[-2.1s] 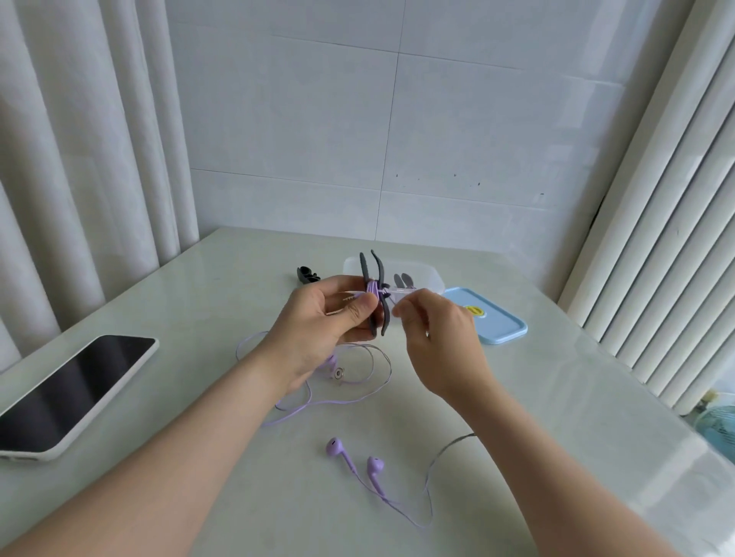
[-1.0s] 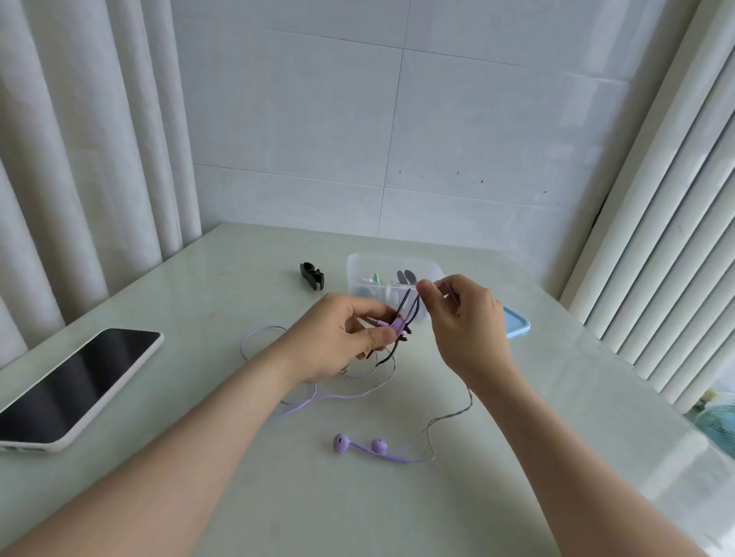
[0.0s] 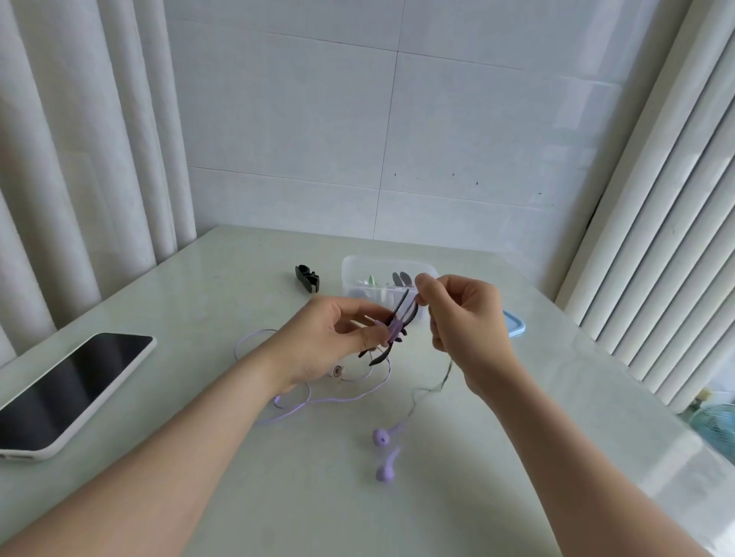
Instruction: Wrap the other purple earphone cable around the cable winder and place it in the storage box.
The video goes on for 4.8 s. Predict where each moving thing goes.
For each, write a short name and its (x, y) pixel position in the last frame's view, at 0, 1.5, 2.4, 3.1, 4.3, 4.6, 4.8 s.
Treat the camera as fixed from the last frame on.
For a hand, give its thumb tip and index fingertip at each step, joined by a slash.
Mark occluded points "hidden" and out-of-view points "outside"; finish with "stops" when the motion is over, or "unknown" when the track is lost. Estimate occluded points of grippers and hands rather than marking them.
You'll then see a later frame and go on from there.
purple earphones with rounded earbuds: (396, 324) (395, 325) (367, 314) (393, 315) (375, 303) (384, 309) (394, 308)
black cable winder: (394, 327) (397, 322) (366, 310) (395, 312) (375, 294) (390, 300) (399, 300)
left hand: (387, 327)/(398, 318) (385, 323)/(401, 315) (358, 315)/(362, 309) (386, 314)/(397, 306) (366, 304)/(371, 295) (368, 312)/(383, 306) (346, 315)/(362, 282)
right hand: (421, 278)/(425, 313) (439, 286)/(444, 312) (392, 310)/(394, 328) (411, 301)/(404, 306) (365, 324)/(383, 302) (381, 319)/(387, 318) (393, 321)/(396, 320)

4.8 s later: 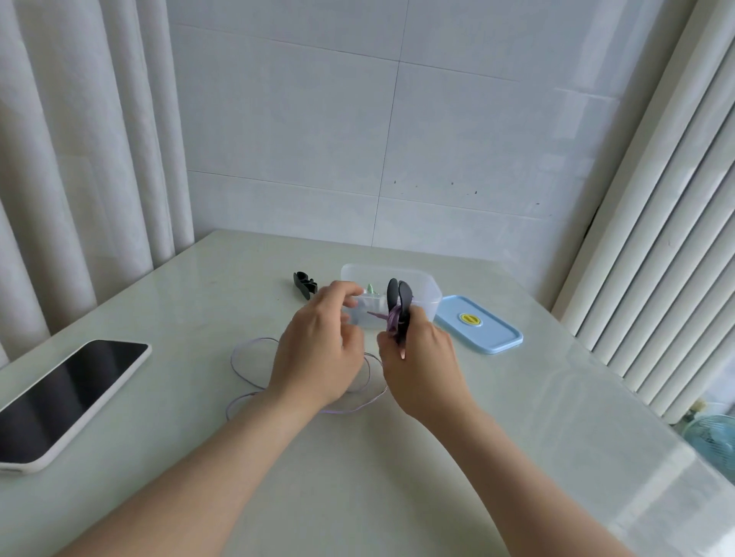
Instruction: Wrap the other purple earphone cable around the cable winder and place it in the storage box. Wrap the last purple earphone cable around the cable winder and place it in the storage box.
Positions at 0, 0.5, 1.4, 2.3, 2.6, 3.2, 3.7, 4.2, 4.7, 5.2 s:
purple earphones with rounded earbuds: (393, 318) (424, 282) (351, 276) hidden hidden (358, 292) stops
black cable winder: (399, 310) (425, 278) (352, 273) (349, 284) stops
purple earphones with silver-tipped earbuds: (342, 405) (342, 405) (342, 405) (342, 405) (342, 405) (342, 405) (338, 370) (334, 367) (343, 353) (321, 394)
left hand: (344, 325)/(361, 292) (351, 334)/(354, 282) (328, 341)/(345, 296) (333, 340)/(343, 295) (331, 341)/(346, 298) (297, 292)/(317, 287) (360, 322)/(346, 362) (299, 277)/(312, 289) (271, 293)/(270, 292) (290, 292)/(286, 287)
right hand: (392, 331)/(395, 330) (424, 303)/(430, 270) (361, 275)/(352, 272) (355, 274)/(365, 292) (354, 274)/(361, 293) (352, 336)/(357, 329) (404, 315)/(398, 324) (405, 309)/(396, 316) (422, 299)/(412, 295) (436, 339)/(430, 342)

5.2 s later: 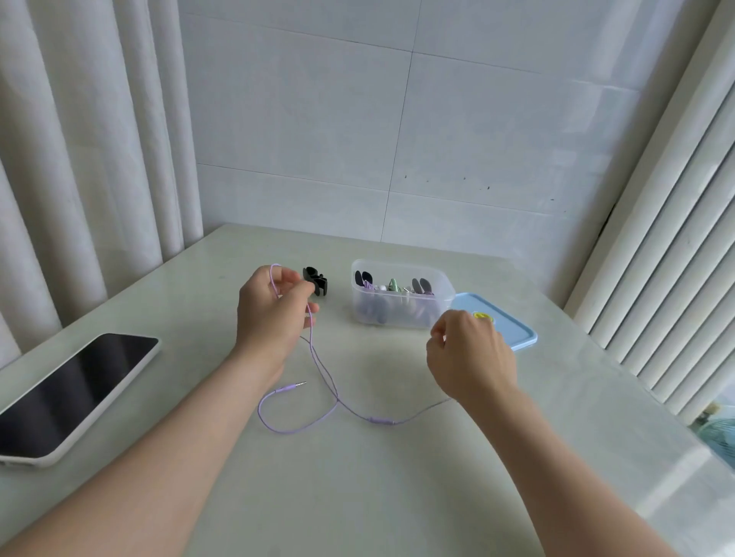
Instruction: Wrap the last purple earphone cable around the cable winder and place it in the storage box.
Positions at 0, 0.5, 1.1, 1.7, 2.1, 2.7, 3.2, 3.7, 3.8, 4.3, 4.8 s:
purple earphones with silver-tipped earbuds: (334, 393) (343, 368) (380, 349) (417, 420) (411, 410) (413, 386) (472, 376) (481, 384) (479, 379) (478, 369) (486, 391)
black cable winder: (315, 281) (315, 281) (315, 281) (315, 281) (315, 281) (315, 281) (315, 281) (315, 281) (318, 273) (331, 280) (347, 290)
left hand: (301, 288)/(298, 283) (376, 303)/(386, 329) (359, 328)/(371, 334) (372, 349)/(322, 362) (344, 347)/(348, 363) (369, 328)/(368, 353) (374, 319)/(371, 330) (324, 310)/(326, 292) (327, 303)/(331, 280) (326, 300)/(324, 276) (350, 304)/(355, 284)
right hand: (449, 338)/(443, 340) (383, 314)/(365, 288) (422, 283)/(413, 292) (434, 304)/(440, 335) (397, 352)/(371, 353) (412, 308)/(413, 315) (386, 336)/(371, 314) (388, 309)/(394, 324) (377, 311)/(387, 333) (380, 303)/(396, 337) (395, 294)/(381, 297)

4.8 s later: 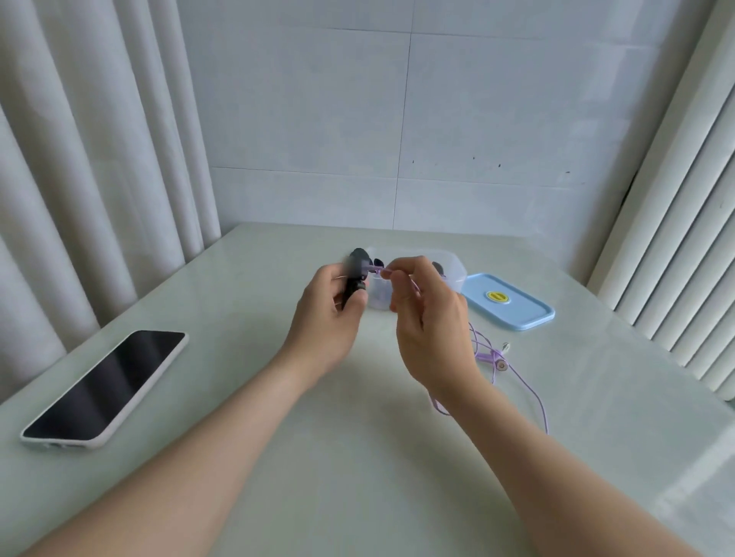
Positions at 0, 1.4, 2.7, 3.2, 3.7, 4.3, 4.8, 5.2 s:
purple earphones with silver-tipped earbuds: (479, 356) (457, 393) (479, 361) (446, 391) (444, 392) (439, 383) (435, 390) (363, 317)
black cable winder: (356, 277) (365, 301) (343, 313) (373, 325) (377, 327) (399, 323) (359, 299) (332, 297)
left hand: (360, 290)/(363, 270) (366, 303)/(381, 292) (359, 305)/(353, 301) (380, 311)/(381, 311) (384, 309)/(393, 308) (393, 320)/(404, 309) (359, 293)/(364, 297) (336, 284)/(334, 290)
right hand: (402, 277)/(388, 280) (395, 297)/(392, 305) (375, 325)/(371, 335) (390, 292)/(395, 299) (409, 284)/(408, 291) (427, 277)/(436, 291) (398, 312)/(394, 325) (374, 323)/(370, 333)

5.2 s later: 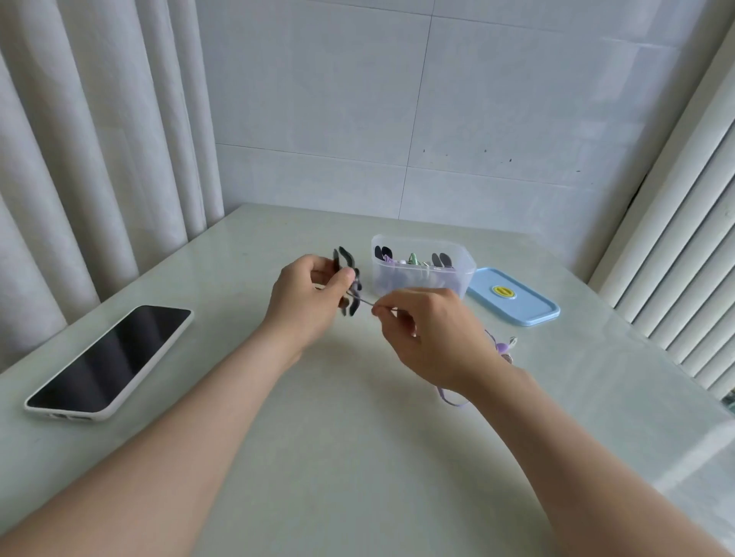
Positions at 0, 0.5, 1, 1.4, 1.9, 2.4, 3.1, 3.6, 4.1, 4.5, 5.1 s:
purple earphones with silver-tipped earbuds: (373, 303) (426, 339) (394, 318) (375, 326) (416, 345) (405, 356) (417, 377) (439, 347) (415, 362) (418, 377) (428, 353)
black cable winder: (348, 281) (397, 322) (374, 278) (364, 283) (388, 313) (375, 274) (355, 285) (389, 315) (366, 274) (363, 299) (383, 307)
left hand: (348, 269)/(344, 275) (396, 325)/(404, 309) (368, 273)/(371, 271) (357, 271)/(366, 281) (387, 306)/(399, 297) (367, 266)/(372, 266) (354, 275)/(352, 278) (387, 310)/(398, 303) (358, 259)/(364, 272) (373, 281)/(359, 289) (393, 303)/(389, 299)
right hand: (386, 310)/(381, 320) (438, 266)/(438, 271) (395, 318)/(393, 333) (377, 330)/(383, 348) (422, 275)/(423, 283) (393, 302)/(388, 313) (391, 301)/(388, 318) (417, 277)/(420, 280) (382, 311)/(376, 322) (379, 305)/(370, 319) (407, 283)/(409, 284)

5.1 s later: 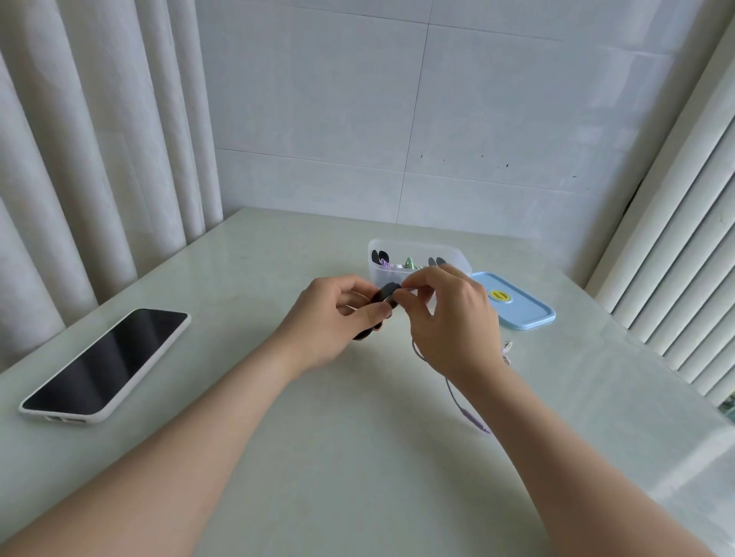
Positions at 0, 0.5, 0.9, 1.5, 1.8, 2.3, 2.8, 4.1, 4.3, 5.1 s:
purple earphones with silver-tipped earbuds: (423, 356) (397, 310) (366, 281) (387, 288) (403, 292) (386, 283) (359, 297) (363, 273) (349, 279) (346, 291)
black cable winder: (378, 310) (396, 308) (362, 275) (375, 302) (384, 310) (373, 270) (329, 270) (362, 265) (343, 266) (339, 285)
left hand: (388, 306)/(385, 302) (390, 297)/(396, 297) (354, 260)/(359, 272) (385, 294)/(384, 293) (384, 320)/(392, 307) (367, 273)/(373, 269) (331, 261)/(328, 267) (353, 258)/(364, 268) (339, 256)/(345, 270) (340, 271)/(346, 291)
right hand: (402, 286)/(404, 288) (424, 276)/(424, 282) (383, 308)/(377, 317) (395, 287)/(391, 303) (414, 278)/(415, 278) (401, 292)/(399, 311) (363, 307)/(361, 319) (396, 291)/(392, 311) (367, 315)/(363, 323) (391, 336)/(420, 339)

